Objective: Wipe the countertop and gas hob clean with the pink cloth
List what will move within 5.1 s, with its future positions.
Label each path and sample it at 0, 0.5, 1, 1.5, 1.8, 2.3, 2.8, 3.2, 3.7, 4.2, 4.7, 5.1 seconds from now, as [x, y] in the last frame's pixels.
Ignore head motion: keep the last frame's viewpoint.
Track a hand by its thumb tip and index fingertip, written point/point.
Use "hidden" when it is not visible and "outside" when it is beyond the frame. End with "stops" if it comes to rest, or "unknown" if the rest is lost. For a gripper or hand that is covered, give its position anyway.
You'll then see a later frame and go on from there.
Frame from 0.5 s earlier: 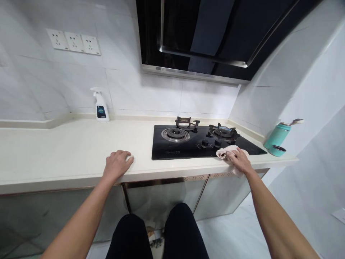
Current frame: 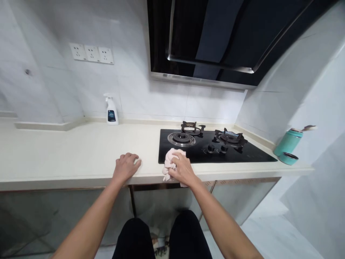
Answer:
pink cloth: [174, 163] [194, 153] [157, 160] [180, 166] [220, 169] [187, 153] [166, 172] [225, 166] [271, 192] [239, 167] [160, 173] [156, 174]
left hand: [138, 161]/[138, 159] [139, 162]/[139, 160] [137, 158]/[137, 160] [136, 158]/[136, 160] [138, 160]/[138, 161] [138, 162]/[138, 161] [137, 160]/[136, 160] [137, 159]/[136, 160] [137, 159]/[136, 159] [138, 160]/[137, 159] [137, 158]/[138, 159] [144, 160]/[145, 156]
right hand: [170, 171]/[171, 166] [186, 153]/[190, 145] [150, 164]/[147, 155] [183, 174]/[179, 166] [219, 169]/[218, 162] [177, 153]/[177, 147] [158, 178]/[157, 169] [220, 164]/[220, 160] [269, 182]/[271, 178] [232, 162]/[237, 162] [145, 173]/[151, 166] [166, 152]/[165, 148]

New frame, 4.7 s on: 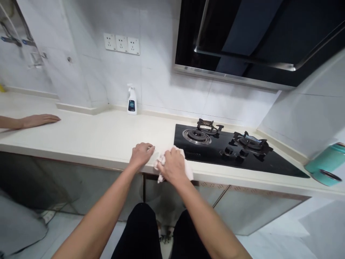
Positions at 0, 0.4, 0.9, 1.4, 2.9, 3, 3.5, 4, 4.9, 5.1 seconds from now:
pink cloth: [172, 165] [169, 165] [161, 165] [102, 155] [168, 132] [168, 131] [135, 133] [167, 143] [163, 156] [162, 158]
left hand: [152, 147]/[153, 148] [160, 150]/[160, 146] [169, 167]/[166, 163] [107, 157]/[99, 145] [173, 130]/[170, 128] [170, 129]/[168, 127] [139, 130]/[135, 128] [173, 142]/[171, 140] [168, 156]/[167, 148] [166, 158]/[168, 151]
right hand: [158, 162]/[165, 157] [181, 145]/[180, 142] [188, 158]/[186, 155] [188, 159]/[186, 156] [186, 163]/[184, 157] stops

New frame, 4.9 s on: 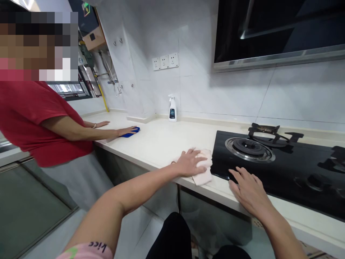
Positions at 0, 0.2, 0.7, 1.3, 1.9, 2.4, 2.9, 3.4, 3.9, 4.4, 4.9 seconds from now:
pink cloth: [199, 166] [198, 169] [207, 141] [170, 138] [152, 162] [163, 147] [197, 168] [143, 157] [139, 159] [184, 180] [152, 166]
left hand: [205, 168]/[205, 158] [202, 170]/[205, 161] [210, 139]/[209, 136] [173, 136]/[169, 133] [156, 159]/[155, 152] [169, 144]/[166, 139] [203, 169]/[203, 158] [147, 152]/[145, 148] [140, 154]/[134, 152] [187, 183]/[183, 176] [153, 162]/[148, 158]

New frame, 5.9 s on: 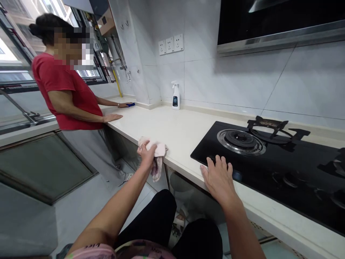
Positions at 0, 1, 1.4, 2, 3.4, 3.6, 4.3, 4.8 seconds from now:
pink cloth: [154, 153] [165, 161] [182, 170] [188, 176] outside [238, 211] [265, 225] outside
left hand: [155, 146]/[149, 143] [165, 155]/[158, 150] [182, 166]/[171, 158] [166, 166]/[175, 163] [176, 145]/[177, 142] stops
right hand: [204, 166]/[209, 159] [205, 167]/[209, 160] [208, 165]/[209, 161] [167, 178]/[164, 166] [293, 235]/[296, 214] [220, 194]/[225, 180] [248, 212]/[246, 197] outside

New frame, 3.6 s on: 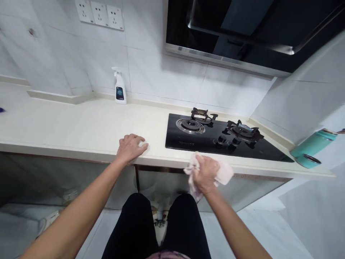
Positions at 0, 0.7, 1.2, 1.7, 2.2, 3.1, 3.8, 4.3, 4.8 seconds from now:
pink cloth: [208, 172] [220, 171] [268, 176] [257, 143] [232, 145] [181, 150] [209, 153] [206, 140] [172, 128]
left hand: [146, 144]/[144, 142] [143, 142]/[142, 141] [143, 142]/[142, 141] [143, 142]/[141, 142] [143, 142]/[142, 142] [142, 143]/[141, 142] [145, 144]/[144, 142] [163, 151]/[162, 145] [162, 153]/[162, 145]
right hand: [195, 168]/[195, 156] [211, 170]/[208, 161] [274, 168]/[271, 159] [264, 143]/[268, 138] unknown

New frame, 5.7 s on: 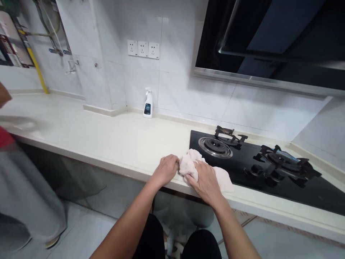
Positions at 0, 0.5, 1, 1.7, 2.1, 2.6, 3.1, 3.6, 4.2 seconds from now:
pink cloth: [201, 169] [198, 170] [144, 169] [85, 246] [89, 238] [107, 231] [66, 253] outside [169, 168]
left hand: [176, 164]/[180, 165] [182, 166]/[181, 165] [133, 165]/[134, 163] [69, 208]/[78, 202] [66, 228]/[65, 212] [83, 239]/[88, 240] [67, 230]/[67, 235] [76, 224]/[72, 230] [154, 152]/[149, 137]
right hand: [188, 175]/[190, 163] [214, 171]/[212, 168] [153, 176]/[153, 172] [97, 242]/[95, 233] [100, 224]/[103, 227] [111, 212]/[111, 215] [120, 213]/[124, 201] [112, 246]/[118, 245] [192, 151]/[192, 146]

